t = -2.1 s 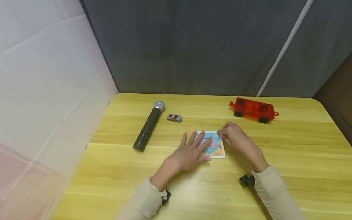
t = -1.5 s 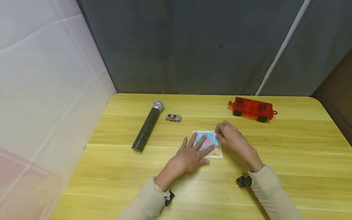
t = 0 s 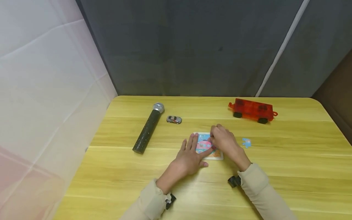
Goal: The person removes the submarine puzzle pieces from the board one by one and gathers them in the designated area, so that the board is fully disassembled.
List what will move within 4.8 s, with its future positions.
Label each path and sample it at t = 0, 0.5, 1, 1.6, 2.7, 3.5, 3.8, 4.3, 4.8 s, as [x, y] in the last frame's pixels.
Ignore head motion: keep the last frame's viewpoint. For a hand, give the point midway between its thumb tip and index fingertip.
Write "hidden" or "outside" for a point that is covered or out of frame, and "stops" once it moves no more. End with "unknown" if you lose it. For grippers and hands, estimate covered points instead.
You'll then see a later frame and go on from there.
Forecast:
light blue edge puzzle piece: [208, 137] [232, 138] stops
blue and lilac corner puzzle piece: [201, 137] [201, 137] [201, 137] [198, 137] hidden hidden [222, 138] stops
pink and blue edge puzzle piece: [217, 145] [217, 145] [217, 145] hidden [213, 145] [220, 140] [255, 155] stops
right hand: [203, 139] [224, 135] [215, 135] [191, 136] [205, 144] [215, 140] [246, 149] [216, 144] [195, 141]

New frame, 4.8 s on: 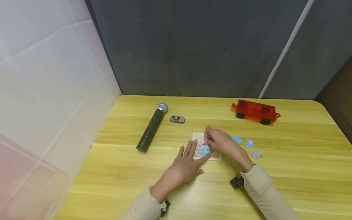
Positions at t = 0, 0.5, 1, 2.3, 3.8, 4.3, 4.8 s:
pink cross-shaped puzzle piece: [207, 145] [240, 151] stops
pink and lilac edge puzzle piece: [200, 145] [200, 145] [200, 145] [227, 146] hidden [226, 149] [226, 149]
orange corner puzzle piece: [216, 155] [216, 155] [216, 155] [216, 155] [215, 154] [265, 170] [263, 169]
right hand: [198, 141] [228, 144] [221, 145] [220, 143] [208, 150] [256, 164] [240, 159]

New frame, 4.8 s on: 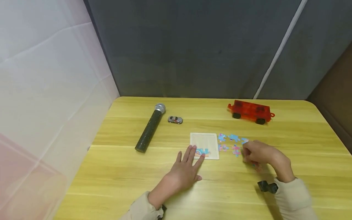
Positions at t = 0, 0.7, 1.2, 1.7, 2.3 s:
turquoise edge puzzle piece: [205, 152] [205, 152] [241, 164] stops
right hand: [237, 158] [201, 149] [235, 159] [216, 151] unknown

